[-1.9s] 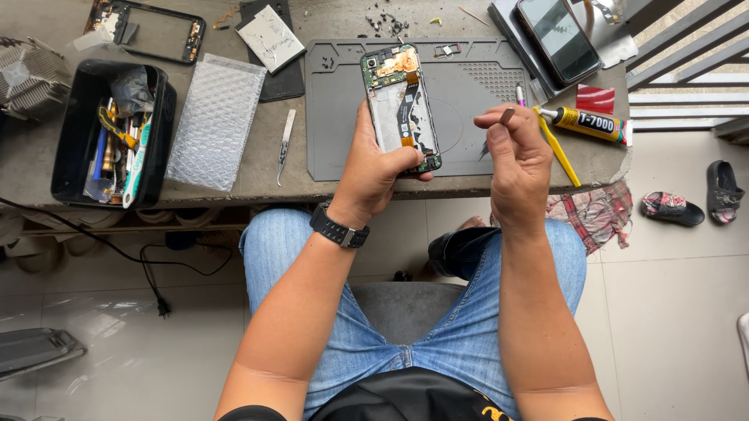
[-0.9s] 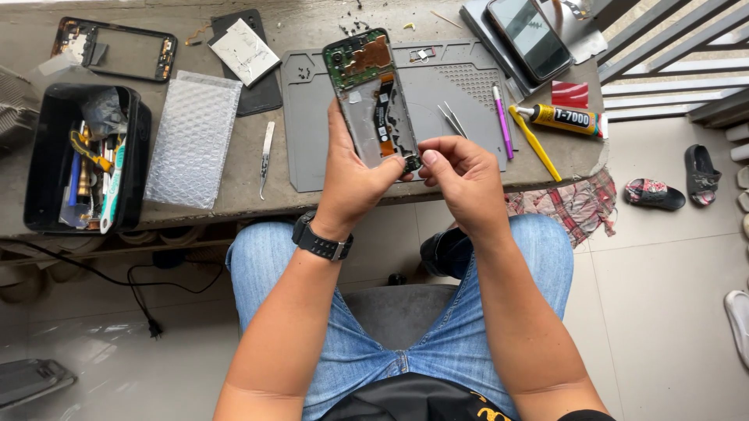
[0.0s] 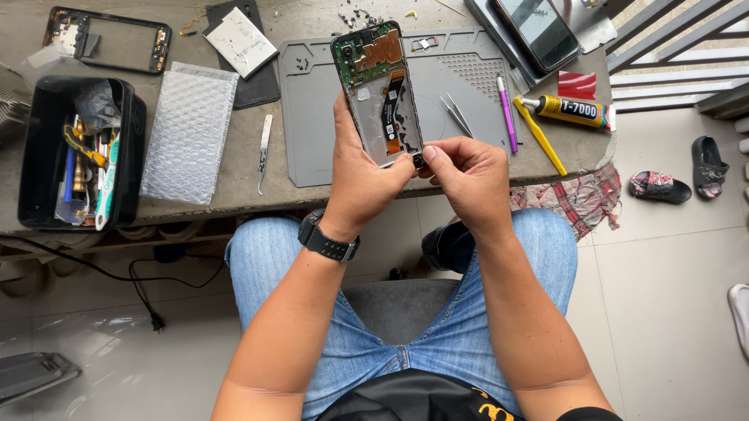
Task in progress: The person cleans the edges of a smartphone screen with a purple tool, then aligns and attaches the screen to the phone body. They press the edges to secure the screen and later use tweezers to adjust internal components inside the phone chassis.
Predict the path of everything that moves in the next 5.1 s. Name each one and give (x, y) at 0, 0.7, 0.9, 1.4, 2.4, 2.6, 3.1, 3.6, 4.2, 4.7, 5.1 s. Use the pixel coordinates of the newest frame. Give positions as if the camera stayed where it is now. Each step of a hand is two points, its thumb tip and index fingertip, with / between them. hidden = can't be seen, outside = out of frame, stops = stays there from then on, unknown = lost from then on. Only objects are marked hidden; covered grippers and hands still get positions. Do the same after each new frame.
right hand: (425, 149)/(423, 146) (427, 147)/(422, 144) (429, 149)/(421, 146) (427, 150)/(422, 145) (432, 139)/(422, 149) (459, 127)/(439, 135) (479, 121)/(462, 163) (424, 144)/(421, 137) (418, 147)/(420, 139) stops

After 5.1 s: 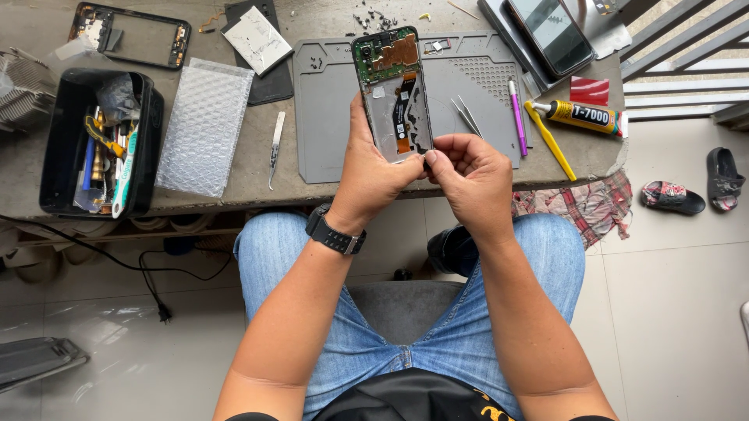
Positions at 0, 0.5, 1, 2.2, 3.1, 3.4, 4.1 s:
left hand: (415, 154)/(377, 83) (409, 153)/(384, 90) (399, 157)/(381, 92) (410, 154)/(388, 89) stops

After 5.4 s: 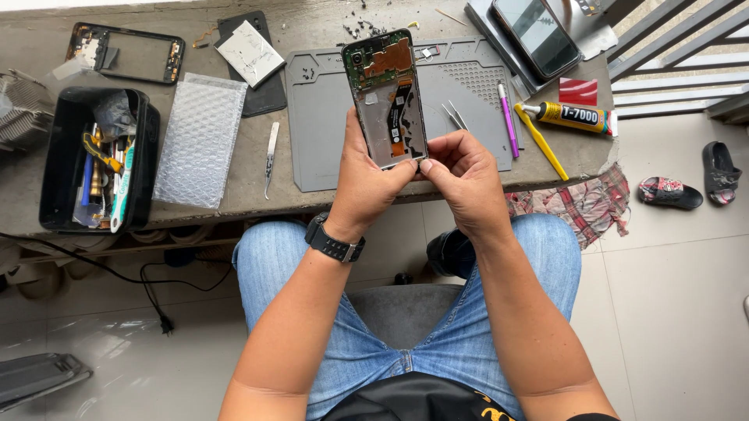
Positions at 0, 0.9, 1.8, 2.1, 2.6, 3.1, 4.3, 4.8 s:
opened smartphone with exposed circuit board: (386, 104) (384, 105) (427, 124) (467, 158) (459, 161) (427, 152) (379, 87) (330, 134)
left hand: (400, 158)/(376, 102) (409, 156)/(384, 103) (409, 136)/(430, 114) (442, 173)/(460, 144) (432, 172)/(460, 154) (392, 148)/(420, 133) (343, 93)/(341, 49) (300, 105)/(300, 93)
right hand: (425, 160)/(432, 145) (425, 160)/(427, 142) (458, 129)/(453, 111) (467, 140)/(462, 122) (473, 150)/(471, 128) (466, 167)/(479, 151) (432, 50)/(436, 33) (342, 85)/(347, 78)

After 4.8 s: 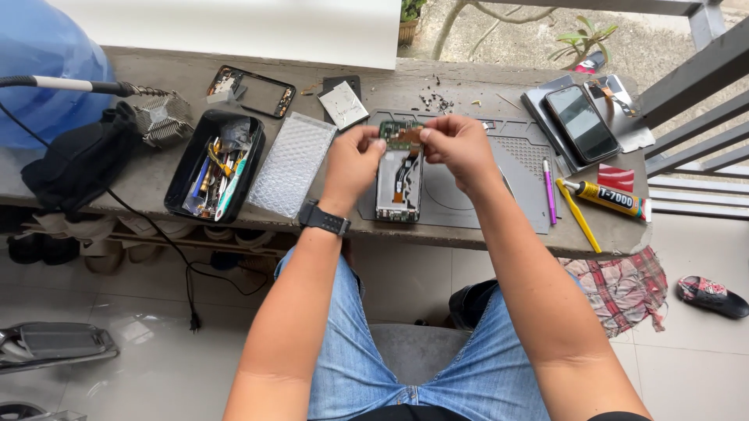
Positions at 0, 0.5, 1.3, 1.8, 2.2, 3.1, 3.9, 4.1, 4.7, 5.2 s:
left hand: (383, 143)/(384, 134) (377, 161)/(372, 152) (382, 162)/(382, 149) (386, 164)/(383, 145) (398, 207)/(393, 157) (394, 206)/(394, 158) (396, 206)/(396, 166) (397, 207)/(395, 166) (393, 210)/(393, 147) (392, 209)/(397, 139)
right hand: (420, 133)/(424, 129) (419, 150)/(419, 145) (420, 139)/(420, 135) (409, 178)/(415, 142) (402, 218)/(411, 152) (400, 219)/(407, 150) (400, 218)/(409, 154) (400, 219)/(407, 154) (394, 220)/(404, 153) (392, 220)/(401, 152)

